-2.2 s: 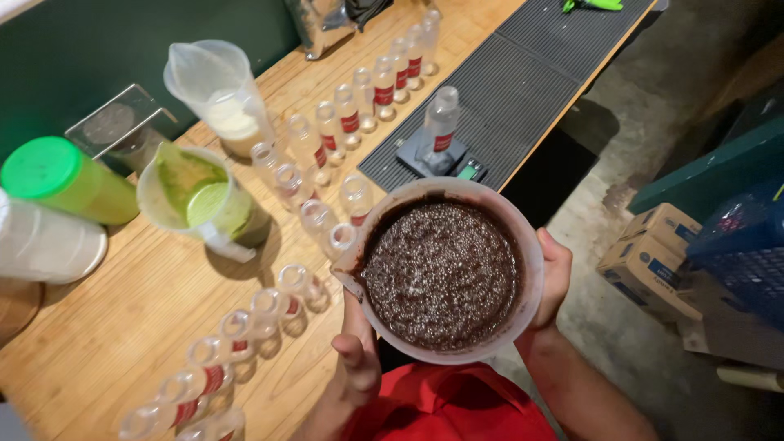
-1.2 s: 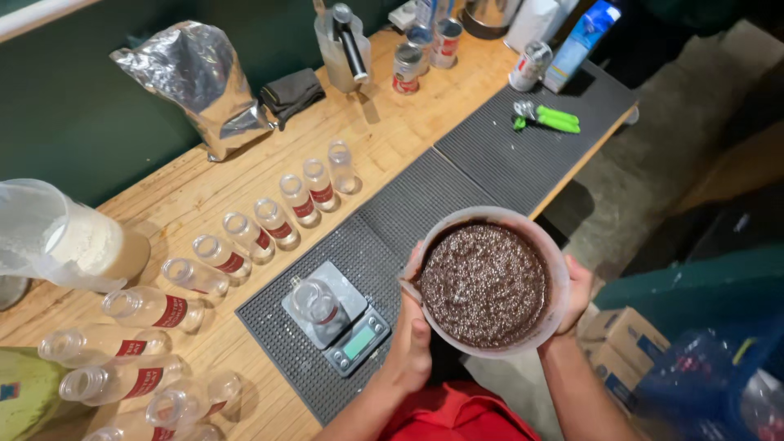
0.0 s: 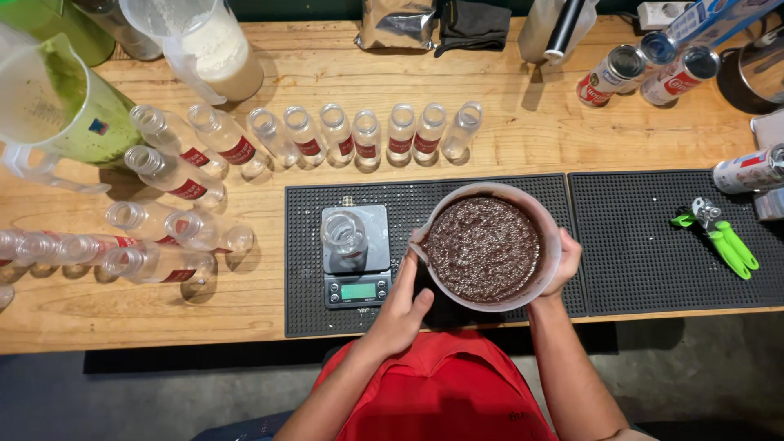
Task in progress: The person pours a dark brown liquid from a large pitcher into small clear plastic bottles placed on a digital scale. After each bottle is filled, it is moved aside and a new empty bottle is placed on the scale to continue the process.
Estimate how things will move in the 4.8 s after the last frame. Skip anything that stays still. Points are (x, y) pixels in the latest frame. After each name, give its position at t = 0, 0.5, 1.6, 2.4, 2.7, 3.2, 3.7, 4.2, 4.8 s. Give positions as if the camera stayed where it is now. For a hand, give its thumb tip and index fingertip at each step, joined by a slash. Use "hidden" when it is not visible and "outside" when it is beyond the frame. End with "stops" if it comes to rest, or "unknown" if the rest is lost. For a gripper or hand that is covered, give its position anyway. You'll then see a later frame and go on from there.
large plastic pitcher of dark brown liquid: (486, 249) (498, 258) (470, 257) (448, 247) (451, 246) (452, 245) (449, 244) stops
left hand: (438, 290)/(421, 241) (287, 310)/(291, 300) (282, 305)/(283, 306) (283, 307)/(283, 306) (283, 307)/(283, 306) (282, 307)/(283, 306) (282, 307)/(282, 306) (282, 307)/(282, 306) (300, 311)/(282, 279)
right hand: (563, 235)/(533, 215) (581, 263)/(574, 274) (556, 268)/(544, 283) (529, 248)/(500, 207) (533, 243)/(505, 203) (536, 241)/(507, 199) (531, 241)/(503, 197) (524, 243)/(496, 195) (524, 243)/(495, 198)

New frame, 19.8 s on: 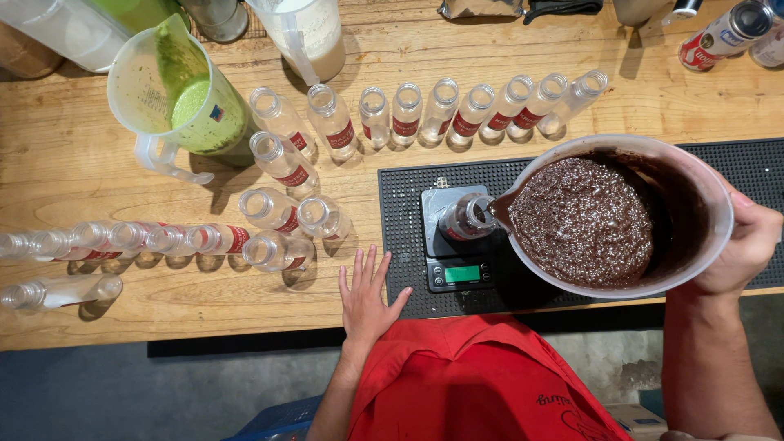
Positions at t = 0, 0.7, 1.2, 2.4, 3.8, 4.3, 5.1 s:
large plastic pitcher of dark brown liquid: (610, 218) (604, 219) (606, 219) (605, 217) (616, 218) (647, 210) (648, 209)
right hand: (737, 207)/(681, 162) (726, 209)/(670, 162) (734, 210)/(677, 163) (728, 208)/(675, 165) (723, 227)/(707, 241) (732, 233)/(725, 253) (744, 259)/(711, 206)

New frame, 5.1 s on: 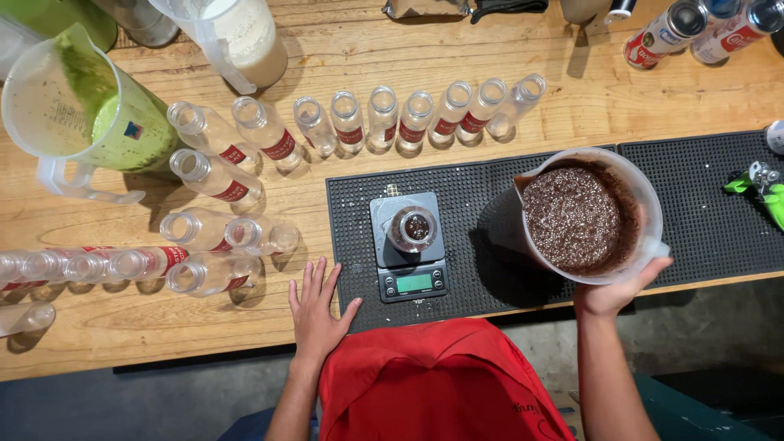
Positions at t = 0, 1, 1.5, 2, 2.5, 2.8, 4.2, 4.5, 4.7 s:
small clear plastic bottle with red label: (412, 229) (408, 225) (292, 183) (266, 176) (267, 167) stops
small clear plastic bottle with red label: (268, 132) (268, 132) (268, 132) (268, 132) (267, 117) (264, 110) (411, 223) stops
left hand: (359, 307)/(341, 272) (406, 254)/(399, 214) (267, 248)/(244, 204) (202, 247)/(191, 219) (235, 161)/(205, 103) (250, 155)/(221, 88) (419, 252)/(399, 206) (406, 268)/(374, 221) (375, 278)/(349, 244)
right hand: (669, 266)/(641, 211) (399, 243)/(409, 208) (283, 201)/(275, 160) (257, 193)/(247, 156) (257, 139)/(244, 94) (257, 128)/(240, 92) (416, 248)/(429, 204) (468, 295)/(471, 273) (582, 324)/(560, 328)

